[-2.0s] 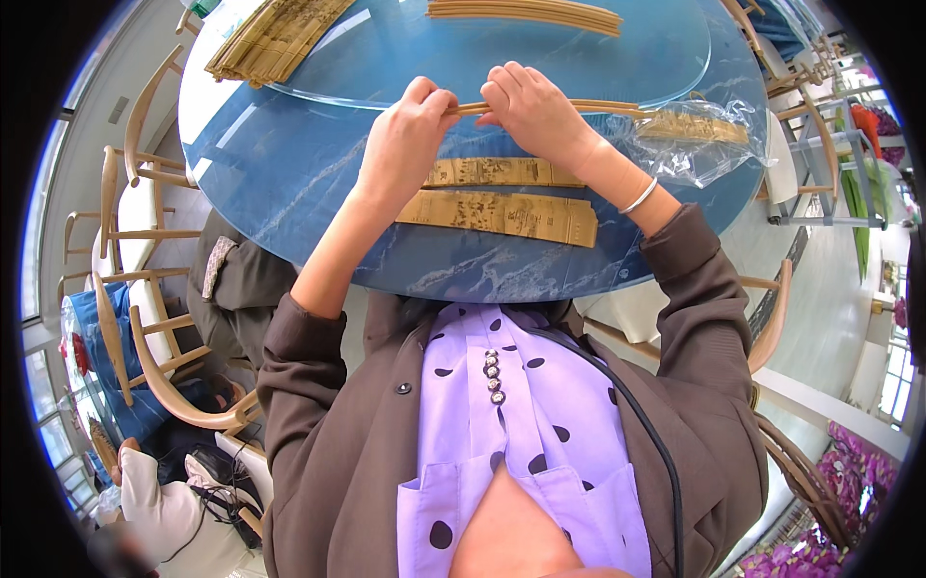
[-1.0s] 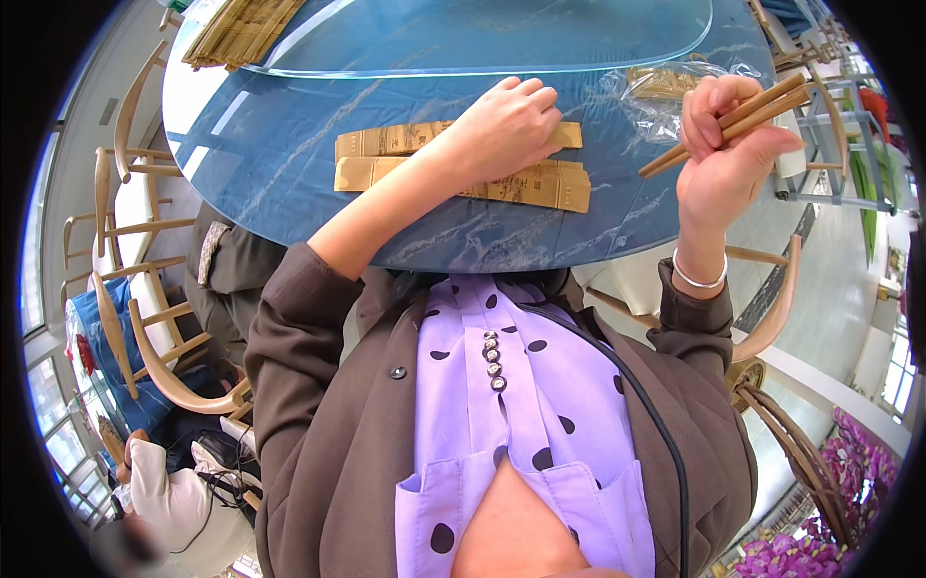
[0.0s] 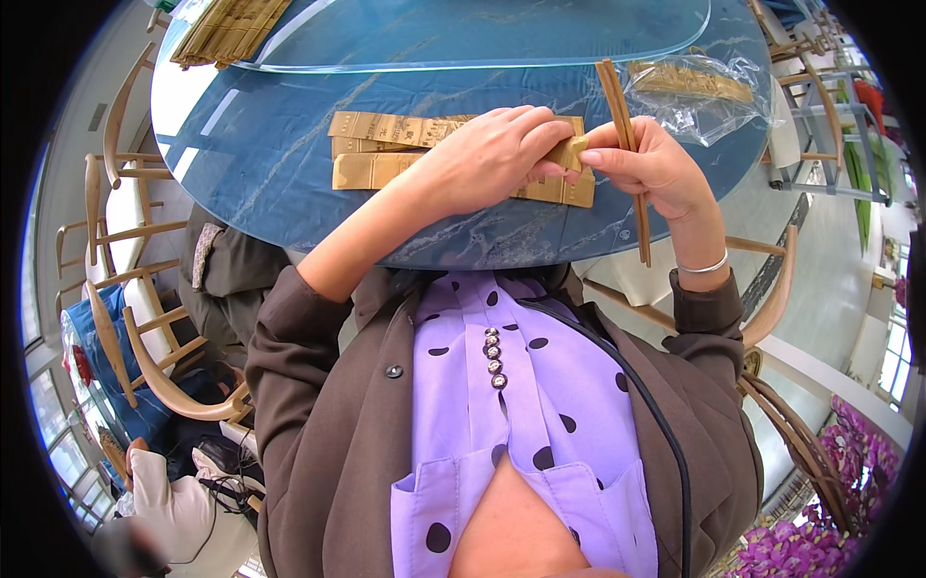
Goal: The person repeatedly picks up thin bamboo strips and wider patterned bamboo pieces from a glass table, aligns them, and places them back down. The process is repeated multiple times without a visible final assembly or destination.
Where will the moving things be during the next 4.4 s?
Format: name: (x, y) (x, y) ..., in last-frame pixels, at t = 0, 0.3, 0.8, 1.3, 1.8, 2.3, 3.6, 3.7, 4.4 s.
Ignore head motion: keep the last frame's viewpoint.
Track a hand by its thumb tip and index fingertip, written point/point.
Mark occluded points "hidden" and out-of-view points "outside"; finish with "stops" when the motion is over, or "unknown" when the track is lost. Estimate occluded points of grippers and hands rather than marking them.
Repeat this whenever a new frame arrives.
pair of wooden chopsticks: (631, 156) (625, 158) (623, 162) (621, 159) (625, 159) (640, 151) (633, 176) (638, 180) (614, 199)
gold printed chopstick sleeve: (460, 136) (457, 134) (452, 127) (448, 134) (448, 130) (441, 132) (432, 125) stops
left hand: (564, 175)/(567, 130) (565, 181)/(571, 135) (556, 181)/(555, 139) (557, 179)/(544, 147) (555, 177)/(548, 144) (549, 170)/(541, 131) (553, 164)/(533, 128) (557, 160)/(536, 119) (509, 134)/(533, 143)
right hand: (587, 154)/(574, 158) (578, 159)/(577, 163) (568, 161)/(562, 156) (567, 166)/(568, 164) (564, 162)/(572, 165) (596, 128)/(611, 149) (580, 162)/(562, 127) (580, 164)/(558, 131) (581, 166)/(556, 133)

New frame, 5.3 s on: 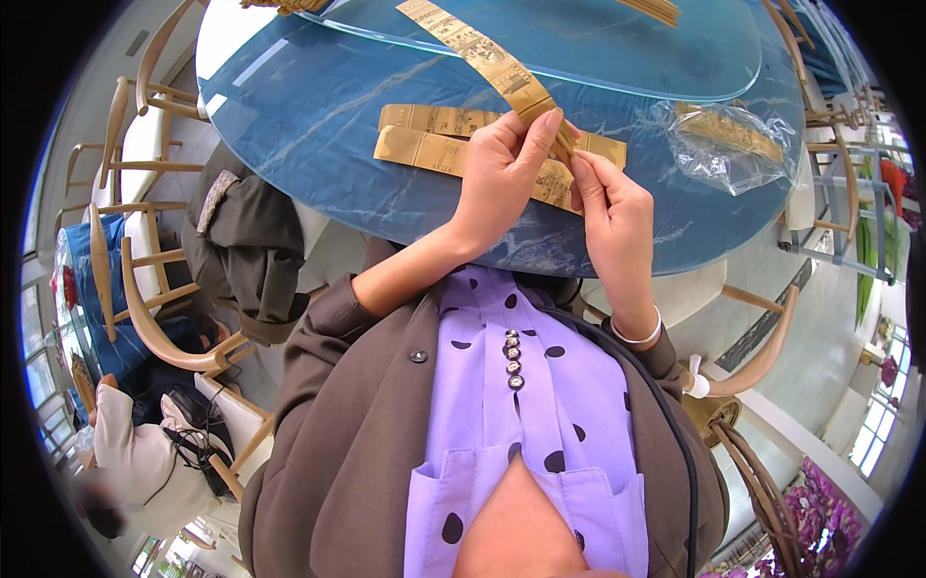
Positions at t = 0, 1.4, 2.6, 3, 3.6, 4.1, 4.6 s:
pair of wooden chopsticks: (602, 207) (575, 193) (565, 176) (569, 179) (561, 170) stops
gold printed chopstick sleeve: (498, 66) (439, 61) (468, 73) (420, 55) (433, 53) (453, 65) (476, 90)
left hand: (552, 113)/(572, 129) (497, 97)/(498, 124) (507, 104)/(546, 128) (459, 75)/(504, 96) (484, 87)/(525, 107) (481, 82)/(525, 103) (487, 89)/(528, 113)
right hand: (572, 163)/(564, 156) (601, 247)/(602, 222) (585, 230)/(594, 190) (605, 237)/(615, 201) (594, 238)/(604, 217) stops

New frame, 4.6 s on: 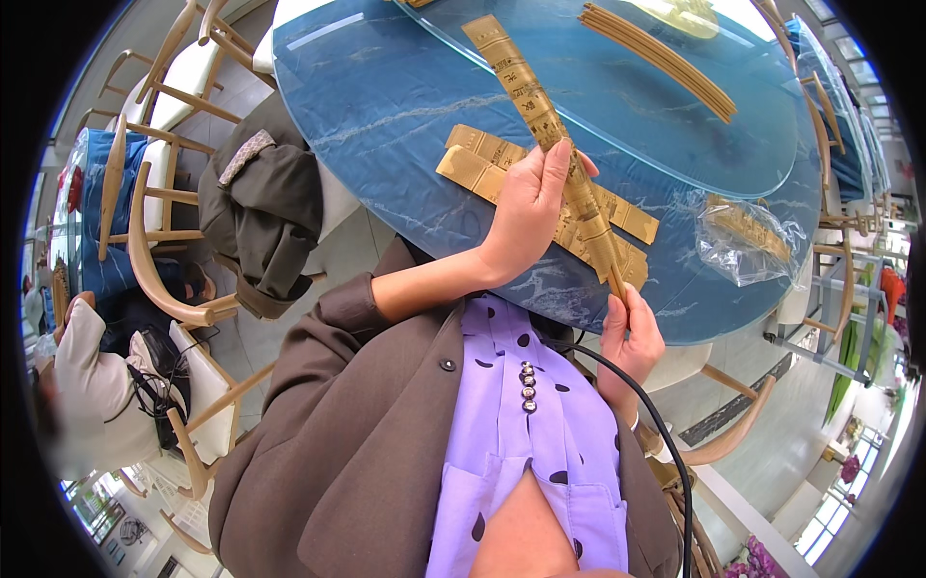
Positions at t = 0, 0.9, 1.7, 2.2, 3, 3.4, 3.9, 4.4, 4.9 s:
pair of wooden chopsticks: (593, 228) (576, 213) hidden hidden hidden hidden hidden hidden hidden
gold printed chopstick sleeve: (553, 139) (551, 153) (539, 166) (551, 180) (549, 180) (551, 171) (552, 167) (526, 87) outside
left hand: (565, 143)/(590, 174) (524, 99)/(556, 123) (524, 104)/(545, 138) (555, 119)/(558, 151) (553, 114)/(560, 148) (557, 124)/(559, 158) (560, 134)/(564, 163) (509, 116)/(501, 124) outside
right hand: (610, 299)/(620, 283) (595, 292)/(613, 269) (579, 297)/(591, 286) (562, 310)/(570, 298) (551, 305)/(566, 293) (554, 307)/(564, 299) (551, 273)/(547, 274) (549, 255)/(540, 257) (564, 254)/(558, 259)

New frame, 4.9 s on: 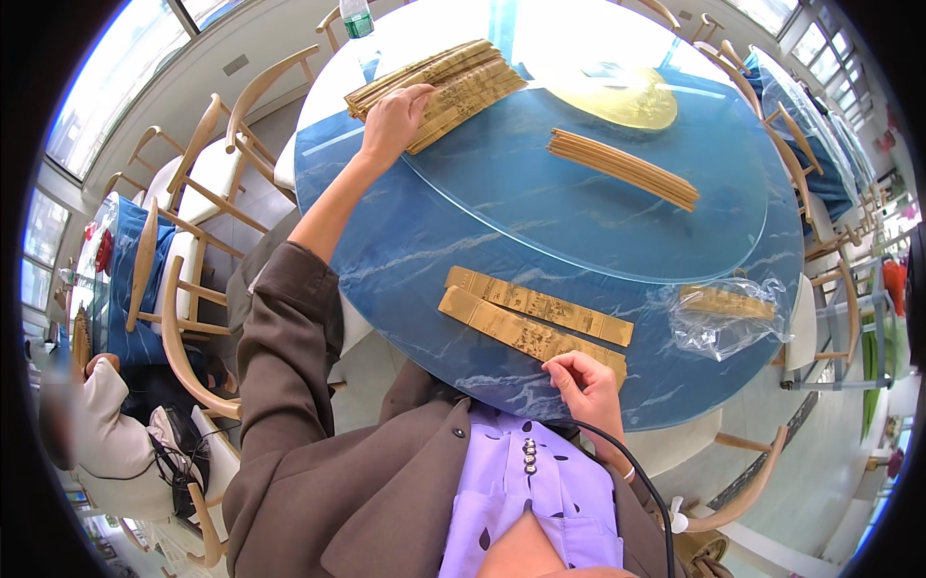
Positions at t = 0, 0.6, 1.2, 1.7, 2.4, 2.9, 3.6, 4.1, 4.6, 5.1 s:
pair of wooden chopsticks: hidden hidden hidden hidden (619, 207) (621, 212) (609, 225) (721, 303) (726, 329) (674, 355)
left hand: (426, 95)/(427, 86) (428, 108)/(423, 96) (508, 275)/(508, 246) (510, 299)/(511, 272) (511, 302)/(511, 277) (509, 302)/(511, 281) (506, 301)/(508, 283) (532, 313)/(535, 299) (604, 335)/(611, 308) (603, 333)/(606, 311)
right hand: (550, 368)/(546, 372) (569, 348)/(573, 347) (612, 157)/(625, 136) (601, 193)/(618, 165) (592, 209)/(601, 189) (586, 208)/(595, 198) (573, 213)/(584, 204) (791, 288)/(735, 280) (800, 330)/(742, 318) (652, 328)/(653, 335)

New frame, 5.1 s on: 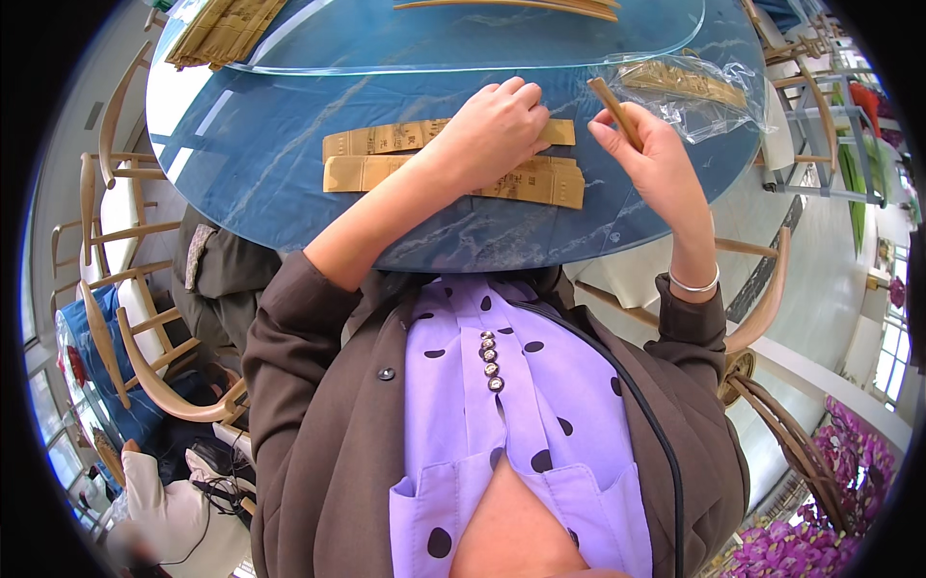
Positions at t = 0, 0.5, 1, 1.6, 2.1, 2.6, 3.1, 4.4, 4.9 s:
pair of wooden chopsticks: (639, 144) (628, 158) (619, 171) (606, 179) (599, 184) (604, 186) (602, 184) (637, 201) (636, 199)
gold printed chopstick sleeve: (449, 134) (452, 134) (436, 148) (432, 145) (429, 158) (434, 156) (432, 157) (416, 153) (443, 111)
left hand: (540, 143)/(535, 118) (549, 148)/(545, 122) (547, 140)/(532, 136) (557, 176)/(552, 133) (540, 213)/(525, 169) (538, 212)/(536, 170) (538, 204)/(530, 169) (534, 184)/(508, 147) (520, 178)/(486, 146)
right hand: (597, 116)/(602, 127) (574, 131)/(570, 129) (563, 170)/(554, 160) (551, 169)/(543, 164) (546, 190)/(539, 186) (550, 195)/(541, 190) (548, 187)/(542, 183) (556, 173)/(541, 153) (565, 168)/(546, 146)

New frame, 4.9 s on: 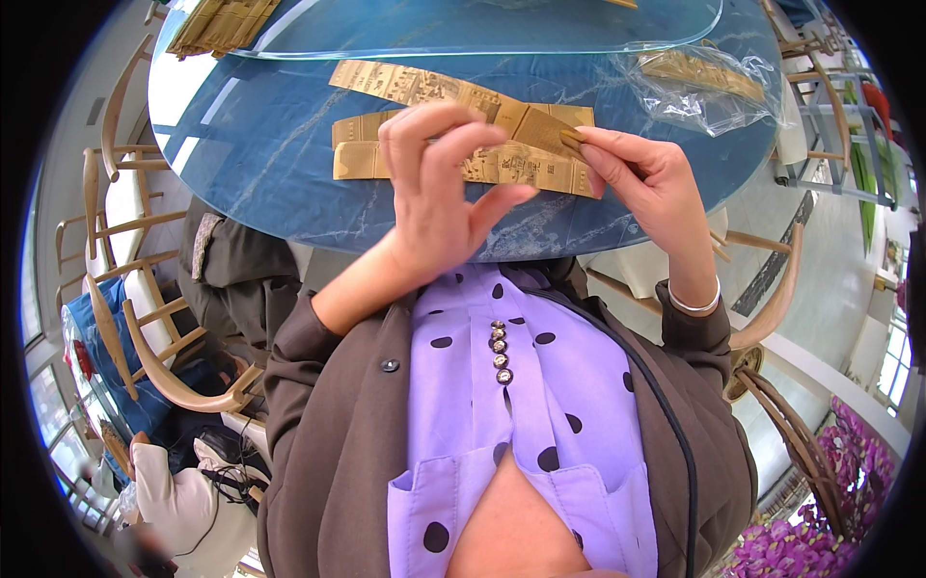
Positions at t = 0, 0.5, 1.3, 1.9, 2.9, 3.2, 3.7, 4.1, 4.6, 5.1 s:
pair of wooden chopsticks: (658, 192) (605, 196) (603, 205) (603, 200) (543, 155) stops
gold printed chopstick sleeve: (463, 97) (442, 76) (431, 71) (450, 85) (384, 42) (385, 43) (391, 43) (401, 53) (422, 63) (423, 59)
left hand: (543, 168)/(507, 134) (507, 125)/(531, 123) (518, 135)/(525, 144) (531, 143)/(520, 139) (434, 66)/(475, 86) (456, 81)/(470, 113) (422, 53)/(473, 76) (438, 69)/(487, 94) (471, 89)/(511, 114) (460, 81)/(500, 102)
right hand: (586, 159)/(566, 134) (541, 155)/(534, 146) (552, 150)/(561, 106) (539, 151)/(540, 122) (605, 245)/(608, 222) (605, 251)/(608, 218) (595, 248)/(602, 212) stops

